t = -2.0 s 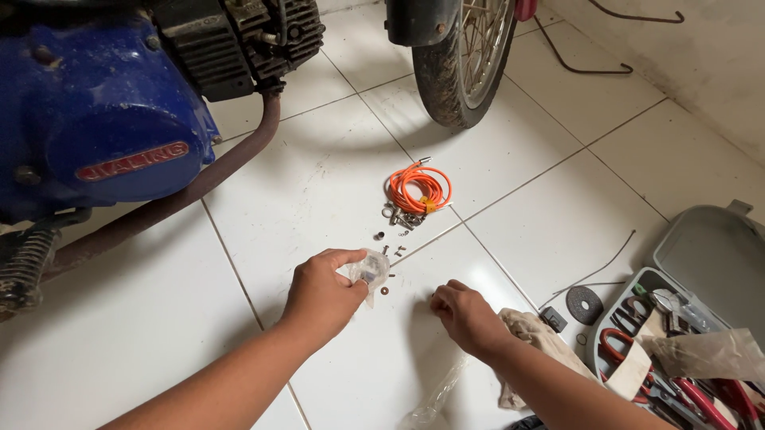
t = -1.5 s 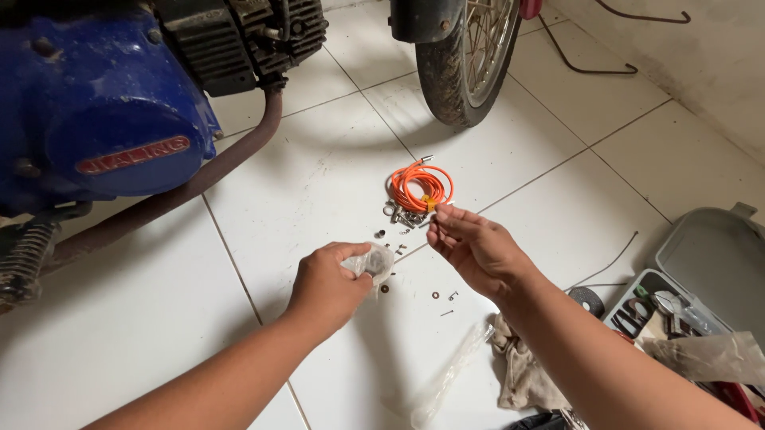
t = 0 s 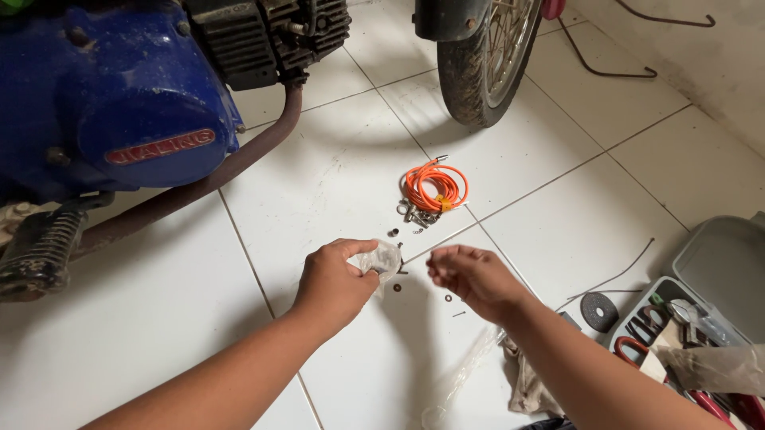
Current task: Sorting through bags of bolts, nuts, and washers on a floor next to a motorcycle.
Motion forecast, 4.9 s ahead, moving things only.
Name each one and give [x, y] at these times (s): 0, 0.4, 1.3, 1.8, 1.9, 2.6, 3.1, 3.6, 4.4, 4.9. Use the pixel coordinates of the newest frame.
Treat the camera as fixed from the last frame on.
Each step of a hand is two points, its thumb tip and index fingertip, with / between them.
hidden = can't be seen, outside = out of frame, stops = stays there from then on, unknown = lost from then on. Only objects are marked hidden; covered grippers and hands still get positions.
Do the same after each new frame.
small clear plastic bag: [380, 262] [381, 262] [392, 259] [385, 261] [384, 261] [372, 257] [360, 256] [360, 260] [356, 253] [363, 254]
long rusty screw: hidden hidden hidden hidden hidden hidden hidden [432, 277] [452, 231] hidden
left hand: [371, 277]/[375, 246] [374, 278]/[376, 246] [386, 276]/[384, 245] [377, 277]/[381, 246] [376, 278]/[380, 246] [366, 271]/[366, 242] [355, 271]/[353, 241] [354, 274]/[351, 244] [351, 268]/[350, 238] [357, 269]/[357, 238]
right hand: [442, 260]/[436, 262] [468, 225]/[425, 223] [416, 215]/[405, 213] [424, 253]/[420, 243] [408, 258]/[408, 243] [457, 262]/[461, 248] [433, 298]/[398, 270] [449, 277]/[439, 265] [464, 227]/[443, 216] [458, 230]/[429, 233]

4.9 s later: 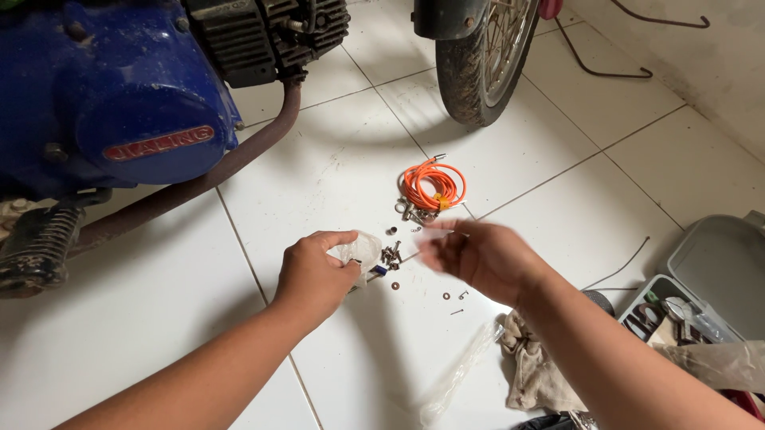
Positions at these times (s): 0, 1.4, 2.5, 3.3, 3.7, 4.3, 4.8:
small clear plastic bag: [361, 251] [336, 241] [368, 244] [367, 245] [362, 247] [369, 251] [375, 252]
slim brass pin: hidden [359, 296] [448, 221] hidden hidden hidden hidden
left hand: [355, 265]/[355, 235] [330, 254]/[327, 224] [361, 258]/[357, 227] [357, 260]/[355, 229] [355, 261]/[354, 230] [363, 266]/[361, 236] [369, 267]/[368, 236]
right hand: [455, 227]/[427, 229] [393, 325]/[352, 302] [470, 210]/[468, 216] [419, 262]/[400, 248] [441, 295]/[396, 261] [440, 280]/[434, 277] [448, 264]/[444, 259]

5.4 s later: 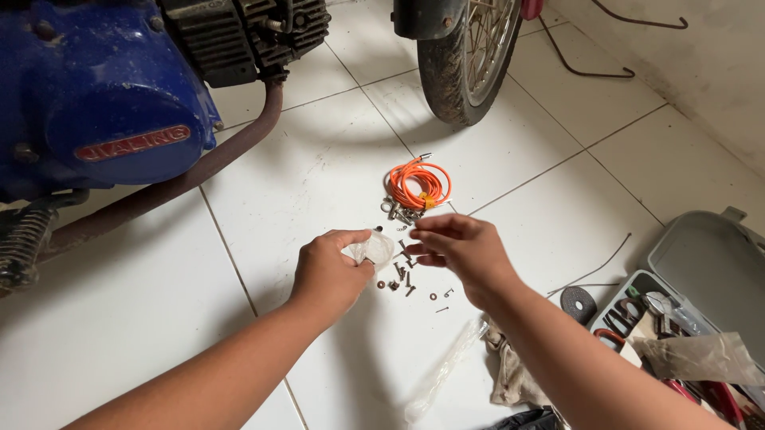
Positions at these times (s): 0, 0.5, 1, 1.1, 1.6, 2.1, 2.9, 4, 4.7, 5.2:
right hand: [426, 233]/[420, 228] [424, 231]/[422, 221] [422, 300]/[427, 293] [426, 300]/[428, 292] [430, 228]/[424, 222] [428, 271]/[423, 264] [476, 209]/[433, 209] [437, 296]/[428, 285] [453, 215]/[424, 212] [402, 224]/[392, 206]

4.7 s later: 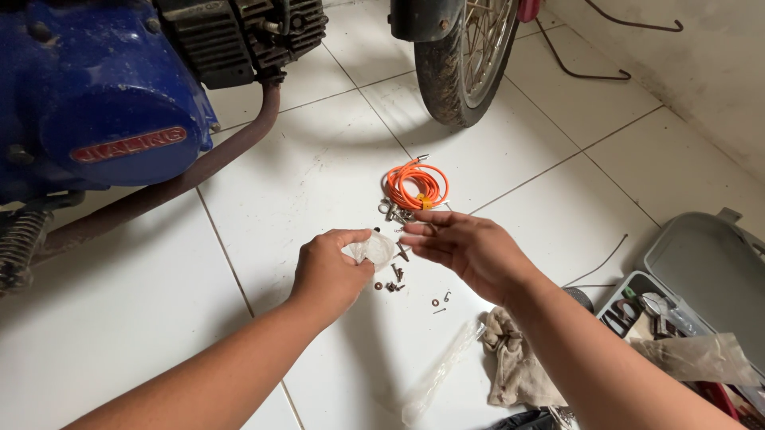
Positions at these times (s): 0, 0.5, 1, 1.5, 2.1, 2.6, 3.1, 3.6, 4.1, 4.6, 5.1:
small clear plastic bag: [374, 250] [375, 251] [363, 251] [366, 250] [372, 249] [372, 264] [367, 272] [374, 264] [369, 266] [364, 281] [361, 282]
left hand: [367, 265]/[368, 234] [368, 267]/[369, 236] [358, 267]/[358, 235] [360, 267]/[361, 237] [365, 265]/[364, 236] [365, 276]/[366, 247] [362, 287]/[364, 255] [368, 282]/[372, 248] [361, 283]/[365, 249] [358, 294]/[362, 264] [356, 296]/[360, 264]
right hand: [449, 215]/[420, 212] [398, 224]/[389, 206] [416, 304]/[391, 288] [437, 247]/[416, 229] [389, 220]/[381, 200] [433, 295]/[418, 282] [429, 260]/[422, 265] [403, 244]/[399, 242] [429, 299]/[427, 284] [408, 264]/[412, 263] [429, 293]/[425, 283]

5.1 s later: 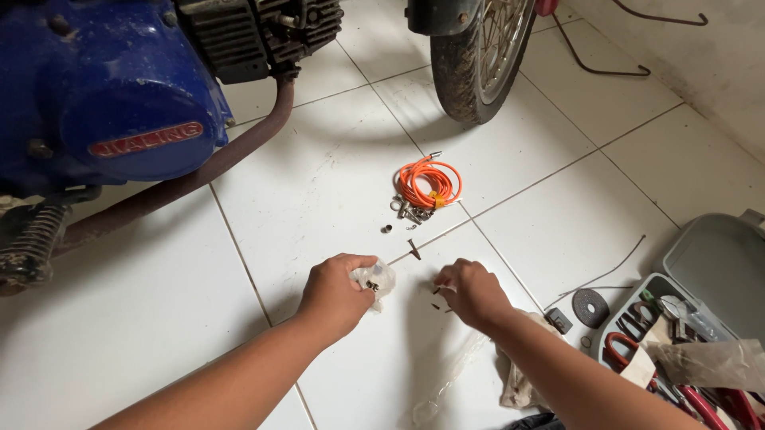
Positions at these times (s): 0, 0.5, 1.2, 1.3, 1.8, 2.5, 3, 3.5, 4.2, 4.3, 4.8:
small clear plastic bag: [375, 281] [374, 278] [344, 246] [344, 245] [347, 252] [364, 258] [358, 261] [355, 262] [341, 266] [338, 269] [342, 275]
dark round nut: [386, 228] [386, 228] [386, 228] [386, 228] [386, 228] [386, 228] [386, 228] [386, 228] [386, 228] [386, 228] [408, 258]
left hand: [370, 295]/[374, 263] [367, 293]/[371, 263] [344, 262]/[339, 227] [343, 262]/[338, 228] [343, 267]/[339, 233] [358, 276]/[358, 242] [354, 277]/[354, 243] [351, 277]/[349, 246] [334, 281]/[334, 248] [332, 286]/[334, 253] [335, 292]/[338, 257]
right hand: [442, 293]/[438, 283] [406, 264]/[412, 257] [456, 218]/[465, 233] [438, 230]/[449, 227] [450, 280]/[417, 249] [410, 255]/[389, 237] [450, 273]/[420, 258] [399, 262]/[384, 240] [419, 281]/[409, 245] [413, 275]/[403, 243] [419, 280]/[405, 269]

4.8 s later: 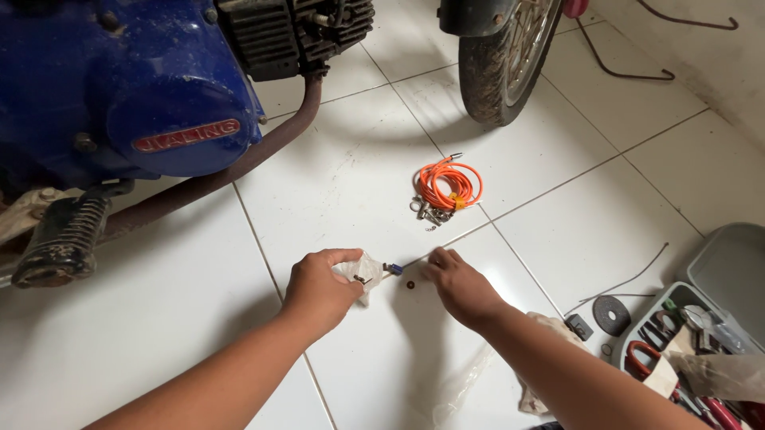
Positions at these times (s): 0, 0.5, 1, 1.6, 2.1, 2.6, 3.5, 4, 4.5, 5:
small clear plastic bag: [363, 274] [383, 273] [367, 267] [375, 270] [387, 279] [397, 283] [381, 272] [367, 270] [368, 270] [371, 278]
dark round nut: [430, 259] [407, 249] hidden hidden hidden hidden hidden hidden hidden hidden
left hand: [356, 290]/[359, 256] [377, 288]/[381, 258] [359, 285]/[361, 251] [366, 289]/[368, 255] [380, 294]/[383, 263] [389, 300]/[393, 268] [376, 288]/[377, 257] [365, 288]/[362, 253] [365, 288]/[362, 255] [367, 294]/[367, 261]
right hand: [438, 282]/[424, 270] [410, 252]/[417, 245] [468, 271]/[468, 261] [482, 305]/[483, 299] [474, 314]/[472, 303] [469, 308]/[474, 303] [491, 235]/[485, 229] [474, 277]/[482, 276] [456, 308]/[460, 305] [414, 291]/[414, 285]

